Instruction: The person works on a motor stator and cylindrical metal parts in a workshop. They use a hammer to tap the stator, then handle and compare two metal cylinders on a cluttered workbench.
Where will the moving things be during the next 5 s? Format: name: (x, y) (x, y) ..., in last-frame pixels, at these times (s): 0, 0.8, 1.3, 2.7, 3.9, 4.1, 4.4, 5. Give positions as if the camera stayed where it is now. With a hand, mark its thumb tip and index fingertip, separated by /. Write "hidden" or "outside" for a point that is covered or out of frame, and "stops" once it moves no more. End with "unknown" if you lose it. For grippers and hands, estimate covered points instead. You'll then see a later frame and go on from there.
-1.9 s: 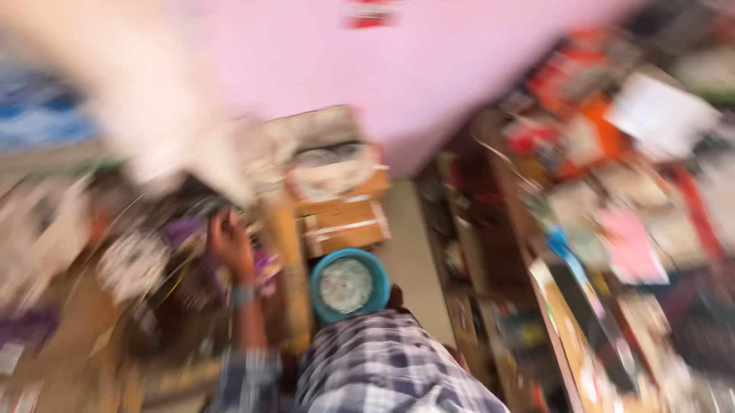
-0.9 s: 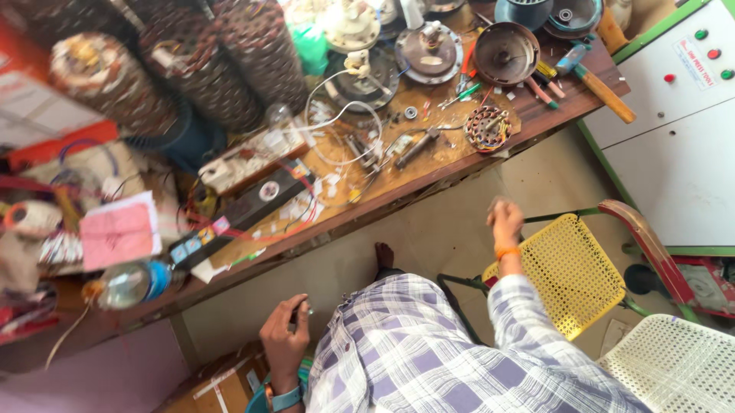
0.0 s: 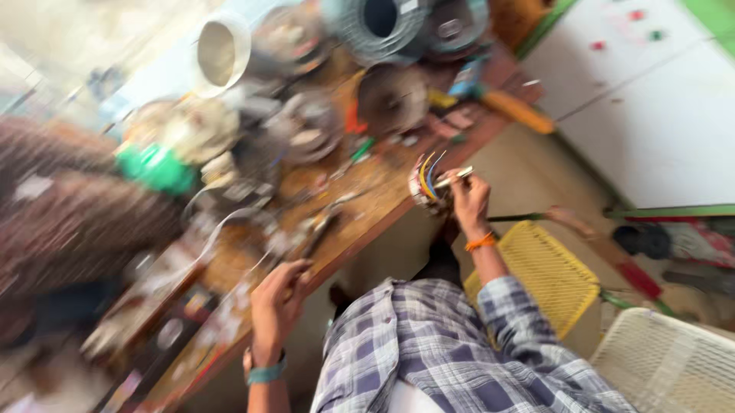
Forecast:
round motor stator with copper windings: (432, 186) outside outside outside outside outside outside outside
slim steel motor shaft: (455, 177) outside outside outside outside outside outside outside
left hand: (305, 279)/(303, 270) (615, 44)/(615, 51) outside outside outside outside outside outside
right hand: (448, 175)/(445, 176) outside outside outside outside outside outside outside

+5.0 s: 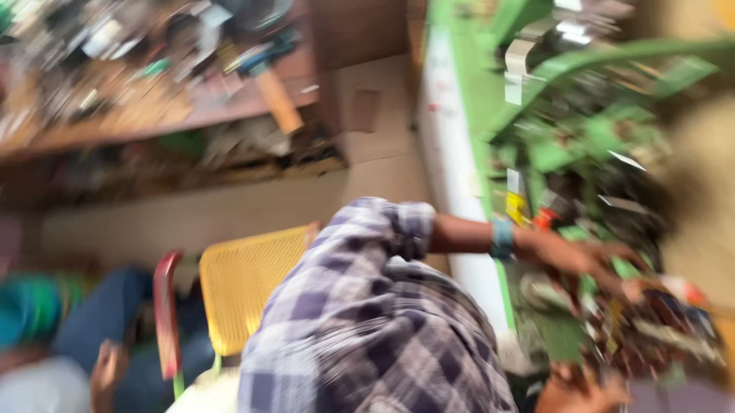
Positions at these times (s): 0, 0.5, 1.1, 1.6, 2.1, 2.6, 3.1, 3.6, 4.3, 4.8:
round motor stator with copper windings: (632, 333) (641, 315) (638, 332) (693, 397) (687, 411) (648, 325) (631, 317) (629, 319) (626, 318) (687, 340)
grey flanged metal tube: (549, 296) hidden hidden (598, 315) (593, 311) (550, 283) (550, 283) (550, 283) (551, 287) (552, 289)
slim steel motor shaft: (683, 342) (685, 325) (695, 372) (675, 384) (687, 376) (702, 367) (654, 340) (653, 341) (646, 336) (732, 337)
left hand: (628, 295)/(647, 272) (617, 320)/(632, 250) (601, 301)/(640, 289) (598, 334)/(625, 296) (584, 307)/(624, 317) (625, 274)/(658, 264) (602, 265)/(625, 267) (589, 271)/(612, 254) (612, 305)/(622, 269) (670, 367)/outside
right hand: (616, 380)/(595, 352) (639, 328)/(623, 306) (665, 382)/(650, 348) (631, 399)/(628, 365) (641, 410)/(663, 366) (669, 376)/(649, 350) (658, 358)/(666, 344) (661, 365)/(653, 344) (636, 351)/(662, 343) (544, 289)/(545, 289)

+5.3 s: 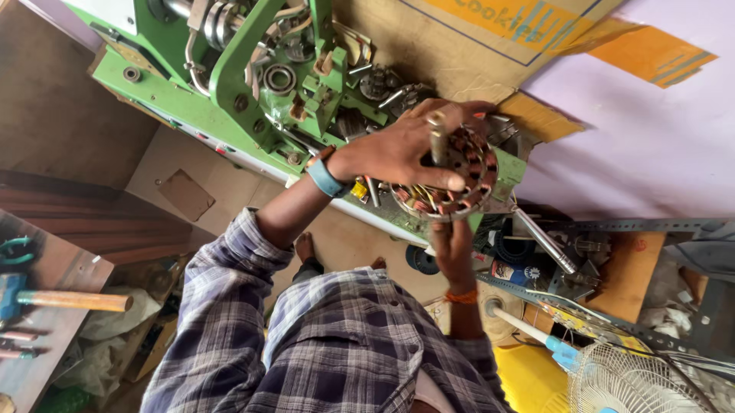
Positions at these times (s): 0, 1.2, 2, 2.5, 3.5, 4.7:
round motor stator with copper windings: (446, 172) (362, 169) (462, 177) (468, 187) hidden (455, 177)
hammer with blue head and wooden handle: (55, 299) (55, 299) (55, 299) (55, 299) outside (419, 299)
grey flanged metal tube: hidden (380, 207) (426, 209) hidden hidden hidden
slim steel motor shaft: (439, 138) (313, 154) (468, 150) (483, 174) hidden (471, 170)
left hand: (454, 188)/(478, 130) (345, 144)/(367, 132) (483, 168)/(471, 121) (499, 189)/(487, 136) (100, 274)/(110, 273) (423, 223)/(412, 163)
right hand: (438, 222)/(443, 201) (407, 233)/(410, 189) (437, 199)/(439, 193) (433, 203)/(446, 191) (296, 212)/(290, 209) (520, 281)/(522, 275)

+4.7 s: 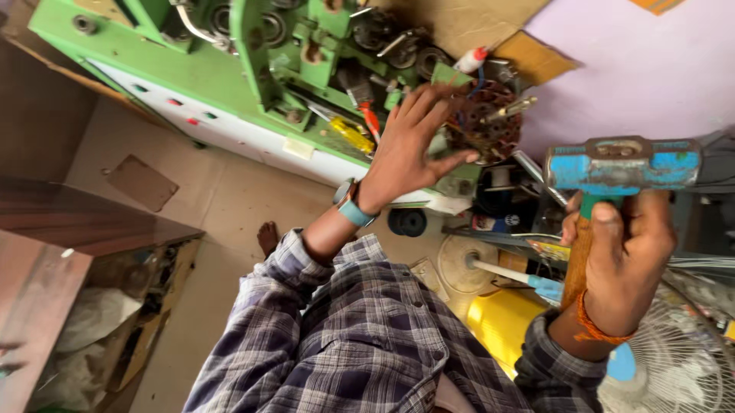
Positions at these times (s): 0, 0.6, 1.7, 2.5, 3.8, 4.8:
hammer with blue head and wooden handle: (609, 195) (618, 91) outside outside (584, 89) (547, 104)
left hand: (474, 165)/(459, 104) (497, 170)/(487, 76) (495, 165)/(494, 76) (494, 165)/(495, 81) stops
right hand: (610, 197)/(598, 195) (651, 128)/(697, 94) (700, 123)/(722, 94) (626, 120)/(683, 74) (590, 118)/(677, 58) (540, 129)/(592, 79)

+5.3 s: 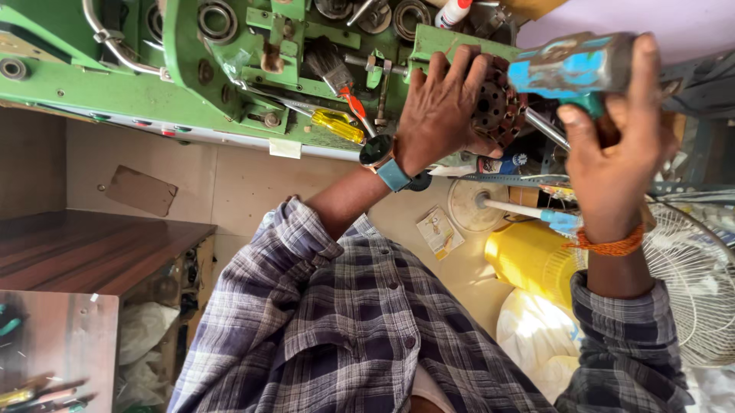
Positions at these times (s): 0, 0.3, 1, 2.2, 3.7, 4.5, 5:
round motor stator with copper windings: (488, 106) (488, 106) (496, 118) (449, 179) (480, 107) (492, 103) (485, 104)
hammer with blue head and wooden handle: (577, 83) (540, 98) (483, 187) (565, 175) (565, 175) (502, 183) (580, 204)
left hand: (492, 157)/(483, 61) (491, 154)/(485, 57) (450, 171)/(537, 90) (370, 144)/(447, 142) (464, 86)/(461, 73) (481, 169)/(488, 53) (480, 166)/(481, 46)
right hand: (556, 107)/(623, 51) (536, 121)/(591, 71) (465, 165)/(482, 147) (516, 186)/(479, 129) (519, 88)/(512, 79) (454, 155)/(492, 121) (565, 197)/(639, 180)

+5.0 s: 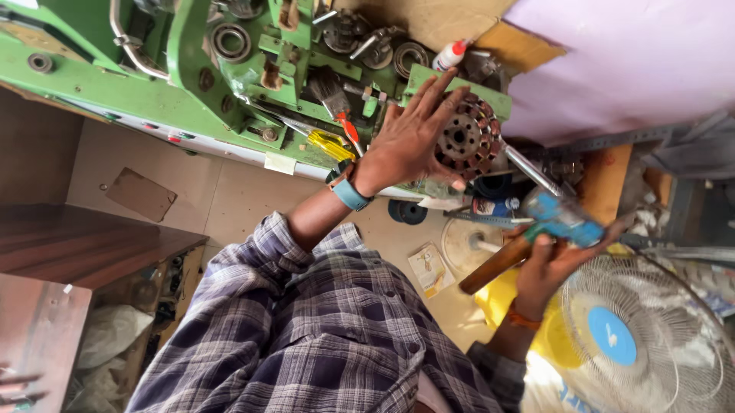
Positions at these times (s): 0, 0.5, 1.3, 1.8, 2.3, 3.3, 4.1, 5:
round motor stator with copper windings: (462, 137) (461, 136) (463, 139) (464, 137) (466, 144) (463, 136) (481, 143) (453, 147)
hammer with blue head and wooden handle: (540, 235) (628, 162) (500, 121) (501, 134) (434, 163) (504, 190) (532, 222) (532, 222)
left hand: (456, 195)/(461, 85) (457, 188)/(457, 86) (458, 186)/(459, 88) (459, 185)/(458, 88) (460, 186)/(461, 89) (447, 132)/(432, 96) (473, 148)/(441, 86) (447, 151)/(416, 103)
right hand: (537, 235)/(608, 224) (605, 181)/(731, 180) (519, 135)/(578, 77) (513, 144)/(567, 87) (482, 147)/(514, 96) (454, 183)/(478, 155) (438, 163)/(442, 151) (501, 212)/(480, 198)

